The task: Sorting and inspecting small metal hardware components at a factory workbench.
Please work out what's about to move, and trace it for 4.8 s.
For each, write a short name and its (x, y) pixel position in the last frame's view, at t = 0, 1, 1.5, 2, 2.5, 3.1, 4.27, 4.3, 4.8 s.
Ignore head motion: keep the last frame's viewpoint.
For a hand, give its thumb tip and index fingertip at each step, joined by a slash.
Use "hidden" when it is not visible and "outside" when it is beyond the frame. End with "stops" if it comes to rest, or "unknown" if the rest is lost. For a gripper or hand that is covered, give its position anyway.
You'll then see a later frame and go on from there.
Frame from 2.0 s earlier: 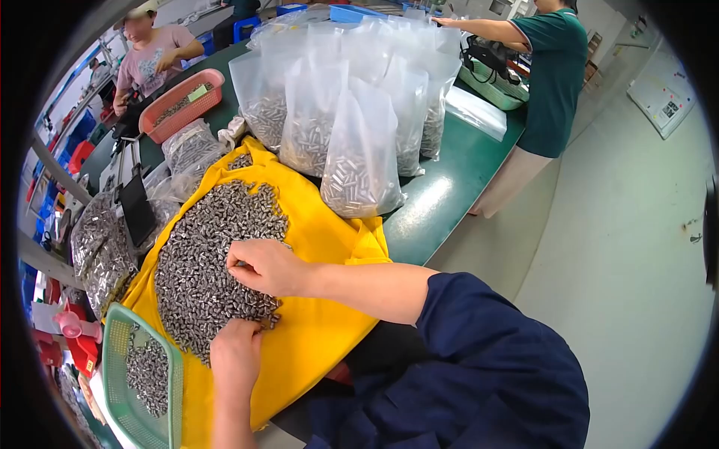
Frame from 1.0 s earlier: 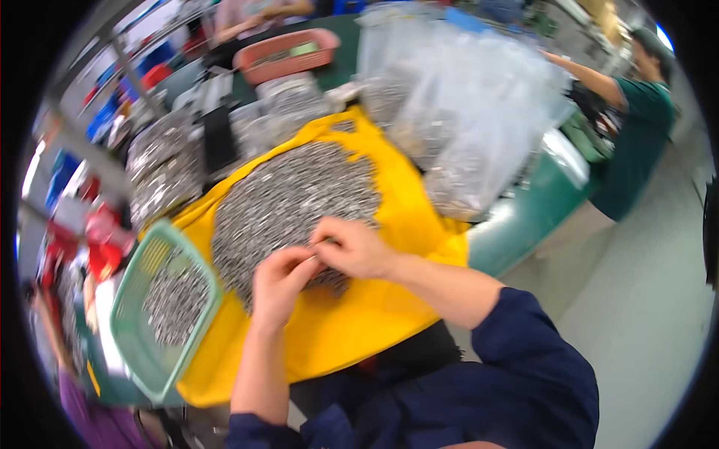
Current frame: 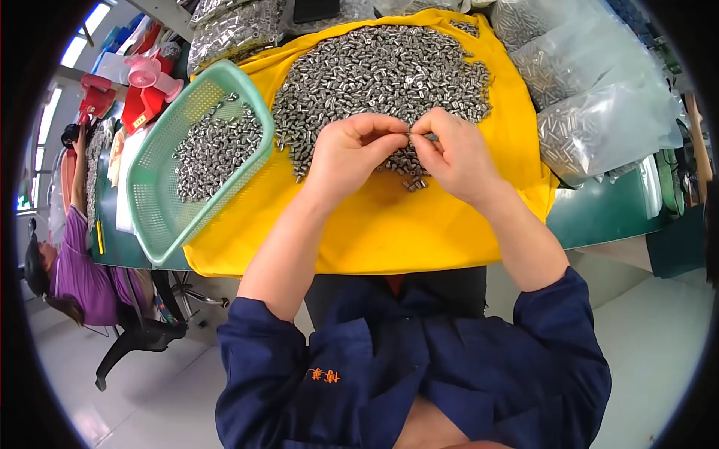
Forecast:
thin metal gauge tool: (425, 136) (430, 133) (425, 136) (440, 132) (432, 139) (425, 138) (454, 107) (454, 107) (449, 111)
small metal sleeves: (407, 135) (407, 133) (408, 132) (388, 126) (408, 137) hidden hidden hidden hidden
left hand: (400, 139)/(401, 128) (396, 133)/(399, 125) (399, 139)/(400, 130) (380, 127)/(379, 118) (398, 142)/(399, 132) unknown
right hand: (417, 139)/(424, 135) (417, 135)/(421, 130) (416, 139)/(423, 136) (425, 135)/(430, 131) (423, 140)/(423, 136) (417, 142)/(422, 137) (439, 104)/(444, 104) (439, 105)/(444, 104) (435, 107)/(437, 105)

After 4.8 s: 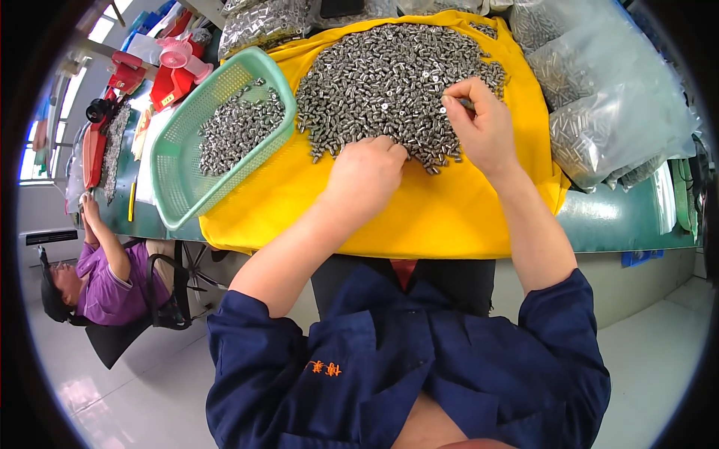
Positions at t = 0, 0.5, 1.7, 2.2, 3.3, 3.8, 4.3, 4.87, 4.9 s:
thin metal gauge tool: (462, 103) (463, 105) (440, 125) (454, 121) (443, 123) (471, 116) (462, 108) (458, 114) (457, 112)
small metal sleeves: (404, 157) (412, 100) (426, 120) (409, 109) (424, 119) (355, 92) hidden hidden hidden
left hand: (401, 167)/(398, 161) (406, 104)/(406, 95) (416, 125)/(420, 116) (401, 112)/(405, 106) (410, 119)/(417, 112) (346, 89)/(345, 81) (380, 161)/(380, 150) (408, 148)/(407, 142) (413, 139)/(413, 133)
right hand: (447, 99)/(451, 98) (449, 105)/(451, 104) (431, 126)/(437, 123) (441, 121)/(445, 117) (436, 125)/(437, 120) (454, 110)/(457, 109) (446, 101)/(450, 101) (440, 110)/(443, 108) (441, 110)/(443, 108)

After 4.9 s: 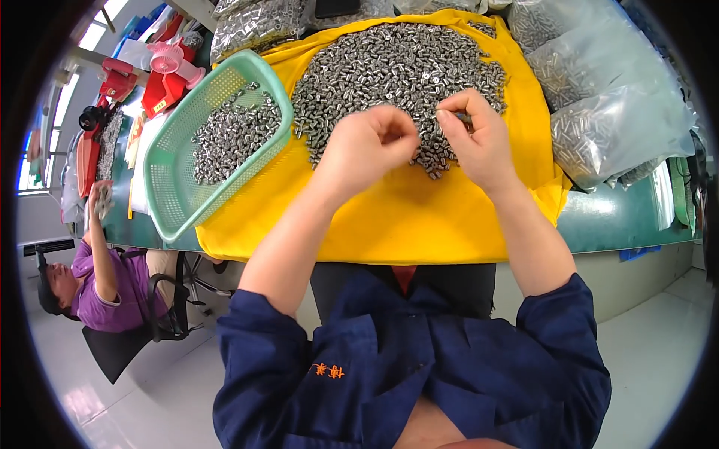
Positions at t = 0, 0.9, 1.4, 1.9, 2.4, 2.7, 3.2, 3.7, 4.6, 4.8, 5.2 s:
thin metal gauge tool: (458, 116) (437, 134) (434, 129) (443, 124) (445, 128) (441, 127) (464, 114) (470, 112) (464, 113) (464, 111) (481, 107)
small metal sleeves: (415, 136) (417, 132) (419, 126) (413, 119) (421, 125) (421, 123) (437, 111) (440, 112) (437, 112) (436, 111) (328, 101)
left hand: (413, 144)/(412, 138) (410, 137)/(412, 127) (411, 131)/(417, 120) (408, 120)/(411, 113) (411, 127)/(416, 120) (413, 128)/(415, 122) (426, 124)/(431, 116) (432, 121)/(437, 114) (429, 125)/(433, 118) (428, 125)/(433, 118) (325, 108)/(325, 100)
right hand: (441, 114)/(443, 112) (427, 135)/(433, 133) (429, 129)/(433, 126) (430, 124)/(434, 121) (432, 129)/(434, 126) (432, 129)/(434, 126) (451, 115)/(451, 113) (458, 110)/(460, 111) (452, 114)/(453, 112) (452, 112)/(453, 110) (464, 103)/(464, 103)

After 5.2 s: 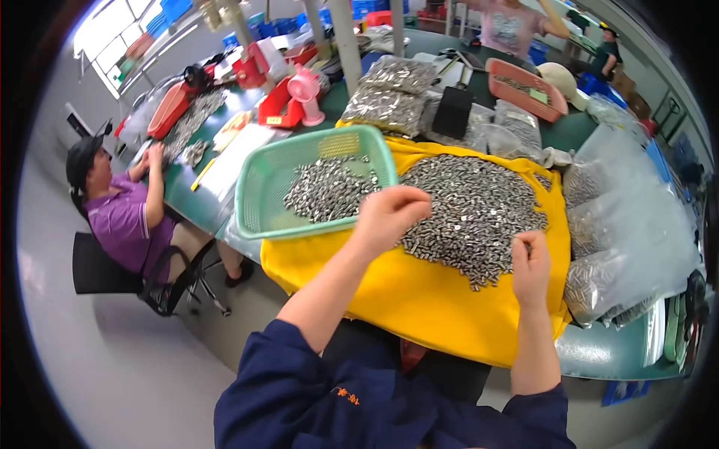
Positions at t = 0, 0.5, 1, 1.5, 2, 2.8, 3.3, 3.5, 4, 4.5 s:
thin metal gauge tool: (526, 246) (500, 243) (499, 242) (502, 243) (521, 241) (524, 234) (522, 234) (543, 238) (508, 250) (502, 252)
small metal sleeves: (428, 203) (318, 186) hidden hidden hidden hidden hidden hidden hidden hidden
small metal sleeves: hidden hidden hidden (455, 273) (474, 257) (506, 227) (502, 233) (528, 234) (494, 243) (488, 244)
left hand: (424, 208)/(425, 201) (315, 192)/(314, 187) (448, 278)/(455, 268) (445, 278)/(444, 274) (457, 276)/(454, 271) (497, 230)/(501, 226) (491, 239)/(497, 235) (515, 239)/(521, 234) (487, 244)/(494, 241) (483, 244)/(490, 240)
right hand: (516, 240)/(516, 240) (491, 241)/(493, 240) (493, 240)/(495, 238) (495, 240)/(496, 239) (511, 237)/(512, 237) (515, 231)/(516, 230) (512, 234)/(511, 235) (533, 239)/(532, 239) (497, 246)/(499, 248) (492, 249)/(495, 249)

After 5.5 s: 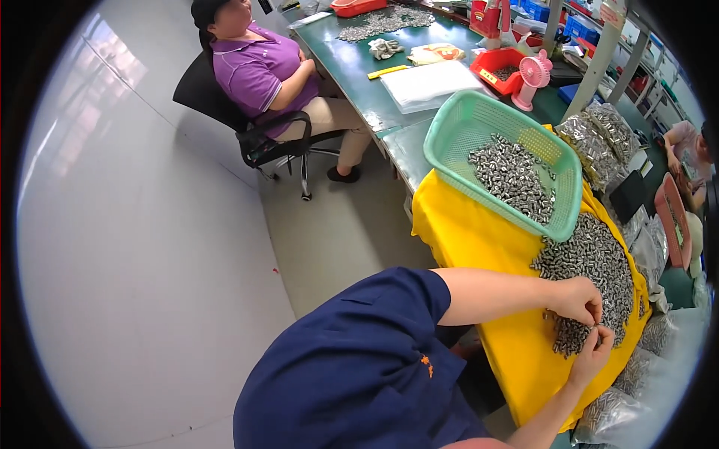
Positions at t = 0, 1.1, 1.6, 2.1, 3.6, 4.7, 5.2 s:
small metal sleeves: (595, 324) (594, 324) (586, 321) (583, 305) (584, 318) (519, 166) hidden
left hand: (588, 325)/(593, 321) (586, 325)/(591, 320) (582, 319)/(585, 314) (577, 302)/(583, 300) (583, 313)/(586, 312) (519, 168)/(521, 160) (546, 257)/(555, 251)
right hand: (595, 330)/(596, 330) (594, 328)/(594, 329) (587, 330)/(588, 332) (589, 325)/(590, 327) (585, 324)/(588, 326) (602, 326)/(602, 326) (605, 319)/(604, 318)

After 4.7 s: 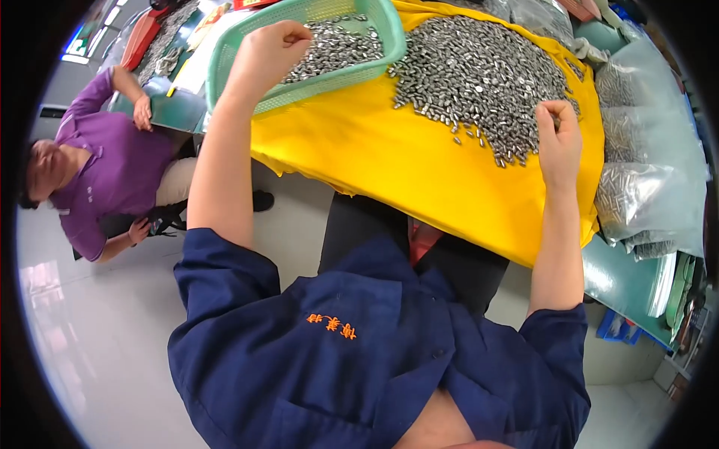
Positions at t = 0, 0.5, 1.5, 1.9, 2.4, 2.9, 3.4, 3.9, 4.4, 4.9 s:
thin metal gauge tool: (554, 118) (550, 108) (546, 118) (546, 114) (537, 121) (526, 123) (538, 122) (545, 118) (546, 121) (545, 125)
small metal sleeves: hidden hidden hidden (468, 91) (523, 107) (507, 112) (525, 111) (530, 106) (528, 110) (529, 112)
left hand: (307, 41)/(306, 34) (397, 85)/(405, 73) (430, 116)/(424, 115) (457, 106)/(456, 105) (519, 100)/(523, 102) (497, 108)/(505, 104) (514, 115)/(518, 112) (519, 112)/(525, 107) (518, 115)/(524, 110) (518, 118)/(523, 111)
right hand: (539, 106)/(539, 108) (535, 98)/(535, 97) (533, 110)/(534, 110) (532, 108)/(533, 106) (524, 116)/(523, 114) (515, 117)/(516, 117) (528, 121)/(528, 120) (535, 114)/(534, 117) stops

